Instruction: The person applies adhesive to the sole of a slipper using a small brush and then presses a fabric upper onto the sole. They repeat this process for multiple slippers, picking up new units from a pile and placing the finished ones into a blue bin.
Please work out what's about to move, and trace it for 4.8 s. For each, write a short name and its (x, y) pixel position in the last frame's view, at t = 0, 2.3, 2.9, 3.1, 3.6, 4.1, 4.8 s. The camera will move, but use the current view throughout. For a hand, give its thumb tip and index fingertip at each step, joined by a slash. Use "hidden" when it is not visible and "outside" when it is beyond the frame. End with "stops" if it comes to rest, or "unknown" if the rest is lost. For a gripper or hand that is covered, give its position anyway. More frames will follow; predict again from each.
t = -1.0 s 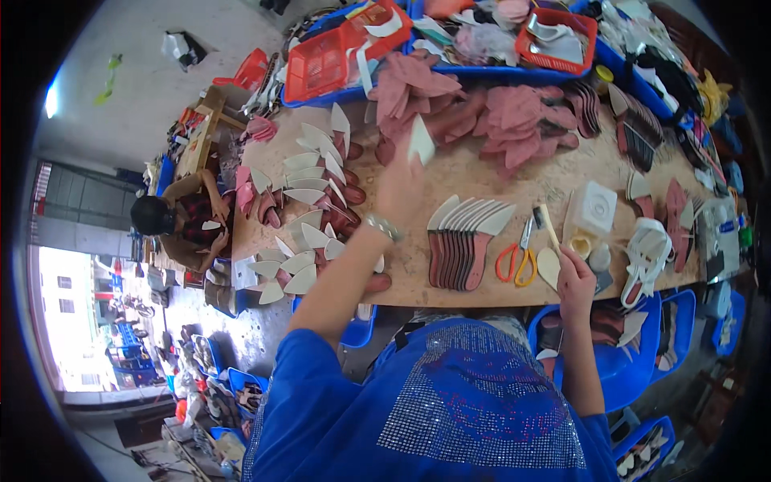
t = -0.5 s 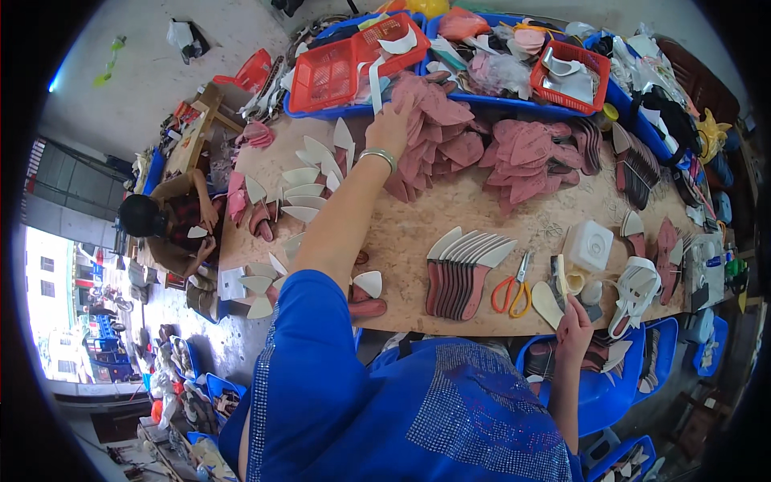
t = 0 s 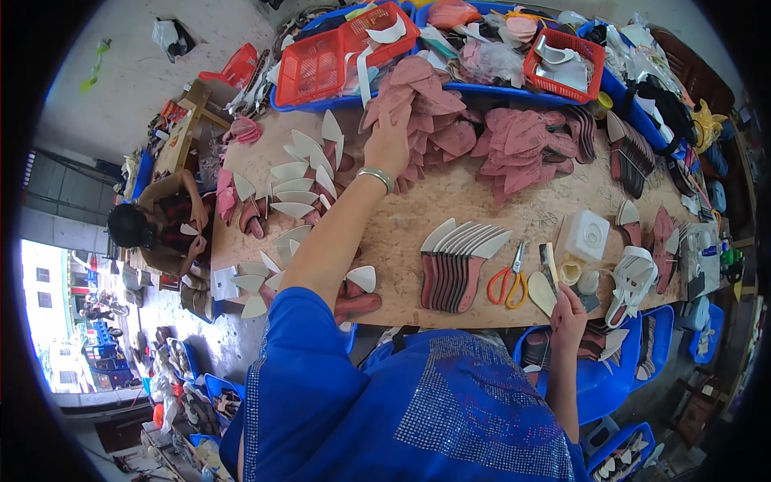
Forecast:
small glue brush: (552, 268) (573, 283) (529, 311) (537, 305) (548, 297) (526, 295) (574, 279)
pink insole with white toe: (476, 268) (512, 305) (498, 304) (495, 299) (499, 295) (498, 300) (508, 293)
left hand: (404, 134)/(405, 108) (505, 319)/(504, 307) (488, 309)/(489, 312) (483, 306)/(485, 309) (484, 296)/(485, 290) (480, 302)/(481, 294) (487, 310)/(476, 301)
right hand: (562, 294)/(559, 284) (575, 296)/(575, 295) (540, 332)/(539, 326) (544, 325)/(544, 321) (551, 309)/(551, 307) (537, 314)/(538, 309) (577, 292)/(576, 293)

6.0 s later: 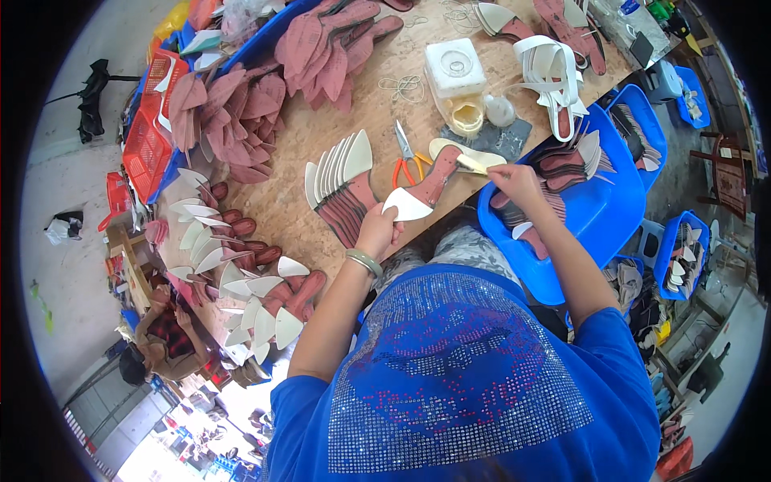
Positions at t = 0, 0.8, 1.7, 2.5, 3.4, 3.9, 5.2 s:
small glue brush: (475, 165) (473, 155) (419, 194) (470, 172) (380, 168) (347, 127) (446, 116)
pink insole with white toe: (426, 188) (426, 189) (428, 187) (427, 196) (360, 173) (275, 179) (286, 136)
left hand: (397, 208)/(400, 213) (399, 209)/(403, 213) (403, 210)/(407, 213) (402, 211)/(407, 217) (351, 213)/(350, 203) (284, 211)/(276, 202) (279, 173)/(282, 168)
right hand: (492, 176)/(491, 172) (488, 168)/(488, 164) (438, 205)/(435, 198) (487, 191)/(486, 183) (410, 171)/(401, 170) (381, 130)/(370, 122) (476, 140)/(466, 128)

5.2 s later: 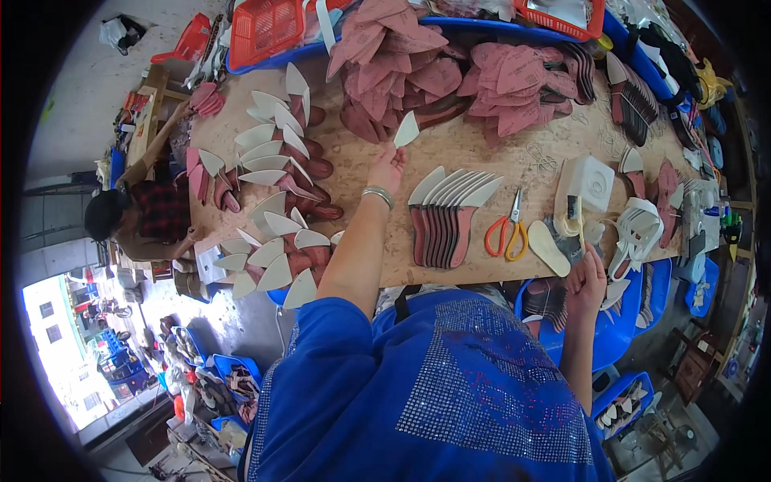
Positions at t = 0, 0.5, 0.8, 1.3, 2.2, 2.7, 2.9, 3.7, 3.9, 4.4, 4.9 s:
small glue brush: (579, 224) (579, 231) (585, 232) (595, 224) (590, 236) (587, 243) (578, 228) (552, 257) (533, 268) (547, 254) (534, 243)
pink insole with white toe: (467, 221) (467, 221) (467, 221) (467, 221) (504, 261) (521, 264) (524, 262) (510, 252) (505, 250) stops
left hand: (393, 147)/(397, 143) (395, 156)/(391, 149) (436, 176)/(431, 175) (419, 213)/(428, 204) (497, 260)/(492, 261) (504, 277)/(501, 269) (507, 275)/(504, 267) (488, 264)/(488, 263) (485, 261)/(486, 261) (477, 256)/(479, 256) (477, 259)/(479, 249)
right hand: (589, 256)/(584, 242) (589, 262)/(585, 249) (594, 264)/(590, 250) (596, 261)/(598, 241) (601, 244)/(597, 232) (594, 263)/(594, 257) (583, 243)/(582, 242) (561, 277)/(559, 270) (546, 293)/(541, 285) (551, 275)/(552, 270) (541, 265)/(541, 258)

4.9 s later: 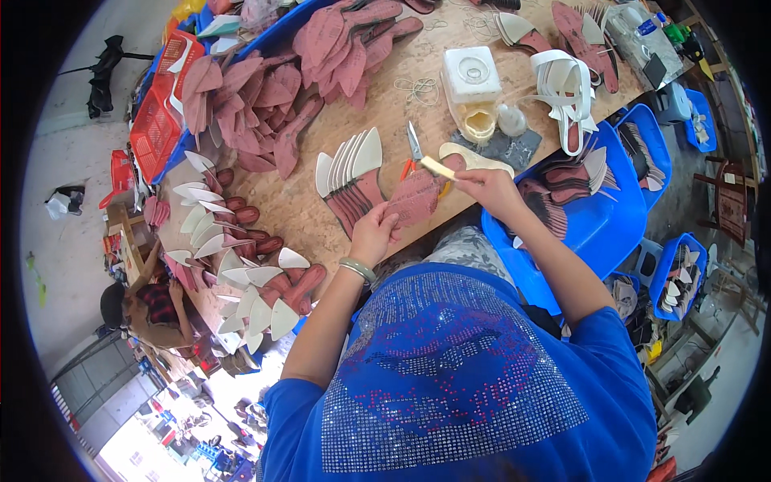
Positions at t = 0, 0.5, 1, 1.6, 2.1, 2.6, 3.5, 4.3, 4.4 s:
small glue brush: (440, 169) (446, 166) (472, 176) (484, 127) (487, 170) (461, 187) (424, 195) (480, 168) (477, 183)
pink insole with white toe: (417, 195) (419, 197) (420, 193) (424, 179) (430, 190) (428, 190) (433, 186) (432, 192) (432, 193)
right hand: (460, 186)/(460, 178) (467, 179)/(467, 172) (485, 194)/(486, 188) (493, 134)/(496, 138) (503, 183)/(502, 179) (483, 200)/(482, 194) (444, 208)/(441, 201) (496, 186)/(496, 180) (493, 202)/(493, 194)

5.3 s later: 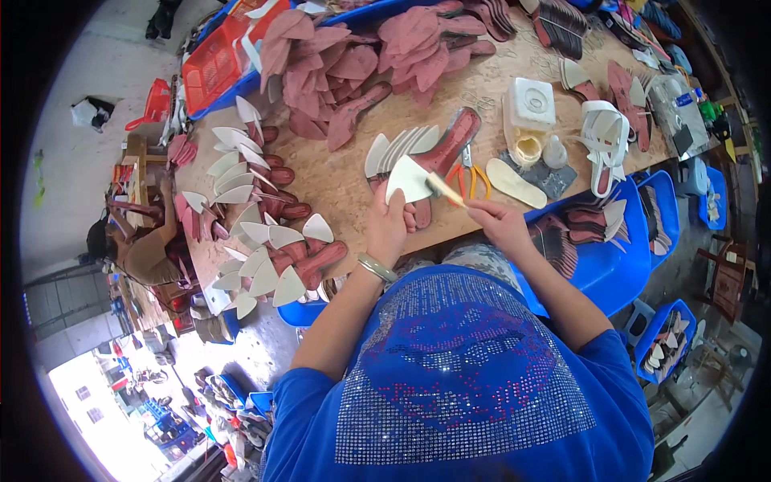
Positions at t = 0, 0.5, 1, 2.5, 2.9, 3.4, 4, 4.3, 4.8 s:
small glue brush: (447, 190) (391, 170) (422, 119) (560, 200) (567, 207) (577, 235) (579, 226) (575, 212) (575, 216)
pink insole with white toe: (435, 157) (418, 153) (355, 129) (354, 114) stops
orange and yellow scissors: (467, 172) (467, 172) (467, 172) (472, 160) (462, 117) (472, 123) (472, 123) (463, 120) (492, 73)
bunch of rubber bands: (484, 106) (484, 106) (484, 106) (484, 106) (484, 106) (485, 109) (524, 78) (542, 64) (542, 64)
left hand: (399, 190)/(403, 182) (386, 196)/(388, 183) (340, 165)/(329, 145) (471, 177)/(449, 168) (468, 140)/(455, 127) (475, 105)/(474, 105) (478, 95)/(476, 94) (459, 153)/(456, 131) (493, 90)/(492, 79)
right hand: (473, 213)/(468, 206) (425, 180)/(416, 178) (456, 143)/(446, 134) (568, 226)/(561, 215) (575, 234)/(569, 223) (582, 259)/(576, 249) (583, 251)/(577, 242) (580, 239)/(574, 228) (581, 241)/(575, 232)

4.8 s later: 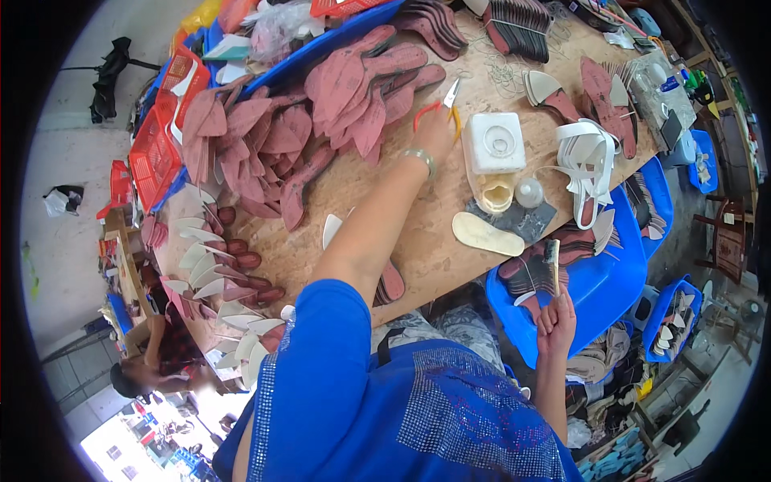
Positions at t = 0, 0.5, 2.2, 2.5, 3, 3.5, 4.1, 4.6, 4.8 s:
small glue brush: (555, 266) (542, 253) (505, 202) (508, 234) (476, 246) (480, 225) (471, 237) (496, 218) (499, 205)
pink insole with white toe: (390, 280) (390, 280) (447, 273) (443, 272) (430, 265) (437, 267) (437, 270) (437, 258) (441, 246)
left hand: (447, 128)/(445, 114) (391, 197)/(382, 192) (428, 287)/(430, 283) (425, 284)/(428, 280) (410, 282)/(415, 281) (412, 280)/(409, 267) (413, 281)/(411, 270) (427, 263)/(424, 255) (447, 254)/(435, 235)
right hand: (563, 295)/(556, 283) (555, 283)/(546, 270) (515, 221)/(516, 215) (525, 249)/(524, 237) (494, 265)/(493, 257) (491, 242)/(493, 234) (490, 251)/(490, 243) (511, 225)/(510, 217) (515, 214)/(513, 204)

